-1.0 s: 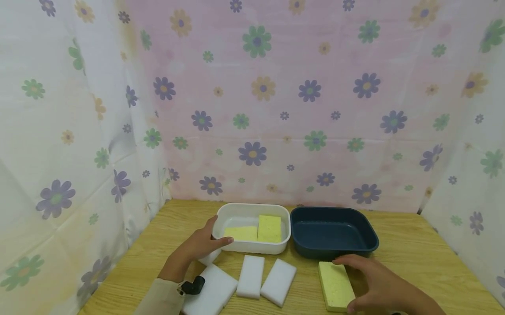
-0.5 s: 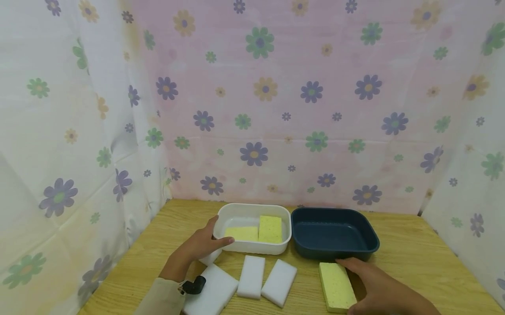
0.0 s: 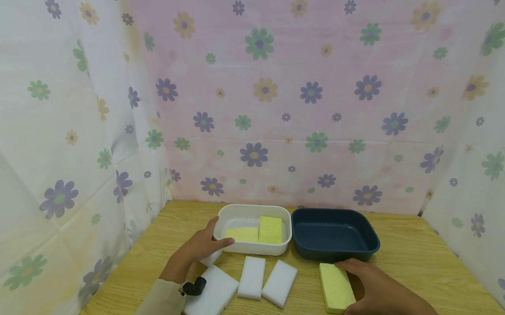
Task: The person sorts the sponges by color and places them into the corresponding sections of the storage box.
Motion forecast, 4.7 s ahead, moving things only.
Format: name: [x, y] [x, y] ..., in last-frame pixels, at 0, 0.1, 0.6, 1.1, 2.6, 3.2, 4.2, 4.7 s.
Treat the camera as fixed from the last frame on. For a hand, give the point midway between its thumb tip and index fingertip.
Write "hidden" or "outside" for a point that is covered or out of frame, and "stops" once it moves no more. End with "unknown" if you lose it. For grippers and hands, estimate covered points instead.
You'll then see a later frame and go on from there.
yellow sponge: [337, 287] [336, 287] [335, 288] [332, 289] [307, 245] [297, 233] [277, 219] [270, 218]
right hand: [332, 285] [331, 285] [330, 289] [327, 289] [303, 245] [293, 233] [273, 219] [266, 218]

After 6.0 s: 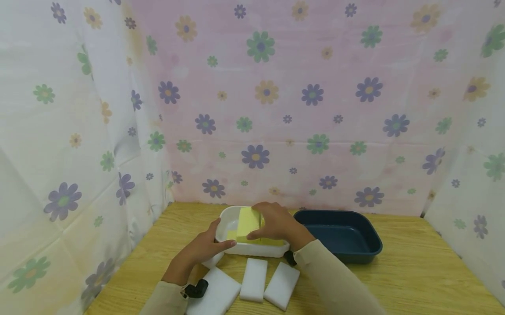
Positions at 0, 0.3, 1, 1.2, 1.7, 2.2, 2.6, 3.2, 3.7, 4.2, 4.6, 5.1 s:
left hand: [223, 229] [223, 228] [224, 229] [224, 229] [223, 229] [223, 229] [222, 229] [222, 229] [222, 229] [221, 229] [220, 228] [187, 245]
right hand: [245, 223] [242, 224] [240, 229] [240, 229] [240, 228] [258, 222] [287, 220] [346, 224] [354, 229] [354, 233] stops

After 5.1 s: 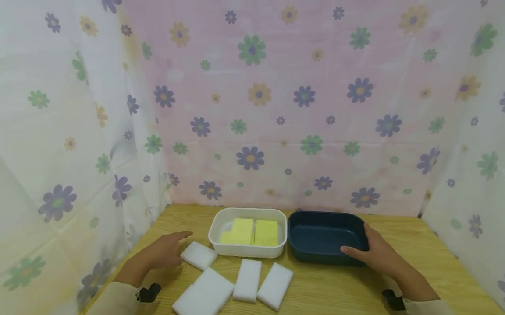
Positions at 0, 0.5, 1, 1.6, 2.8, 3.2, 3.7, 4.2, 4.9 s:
white sponge: [199, 255] [199, 255] [195, 255] [191, 258] [225, 257] [236, 256] [253, 256] [264, 254] [280, 238]
left hand: [183, 246] [186, 251] [181, 256] [175, 262] [207, 260] [219, 259] [235, 258] [246, 255] [262, 243]

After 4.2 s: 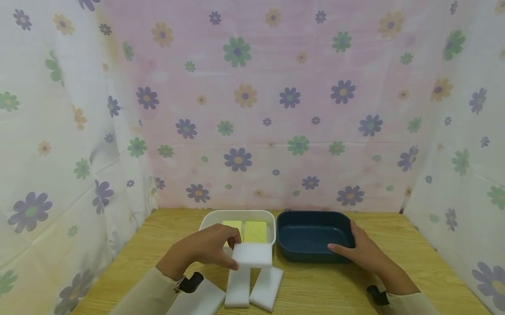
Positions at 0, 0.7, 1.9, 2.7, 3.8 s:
white sponge: [252, 255] [269, 239] [288, 234] [293, 234] [298, 239]
left hand: [235, 257] [251, 244] [279, 243] [283, 243] [276, 237]

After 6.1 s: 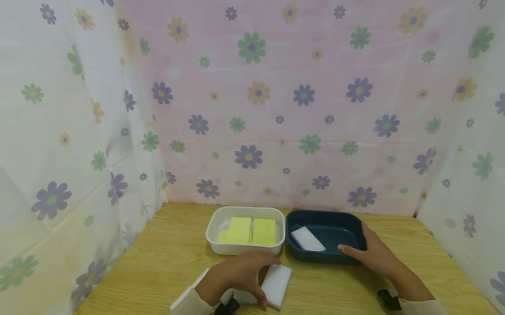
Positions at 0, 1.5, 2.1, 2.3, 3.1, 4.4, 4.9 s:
white sponge: [276, 285] [297, 278] [306, 260] [306, 252] [307, 238] stops
left hand: [269, 283] [291, 279] [300, 261] [300, 254] [301, 240] stops

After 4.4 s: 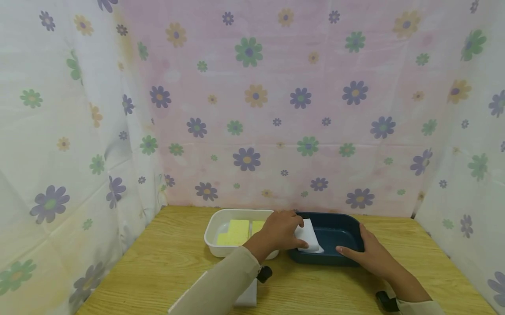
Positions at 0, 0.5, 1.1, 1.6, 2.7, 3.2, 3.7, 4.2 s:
left hand: [300, 238] [299, 240] [299, 241] [299, 242] [297, 241] [288, 241] [275, 244] [259, 249]

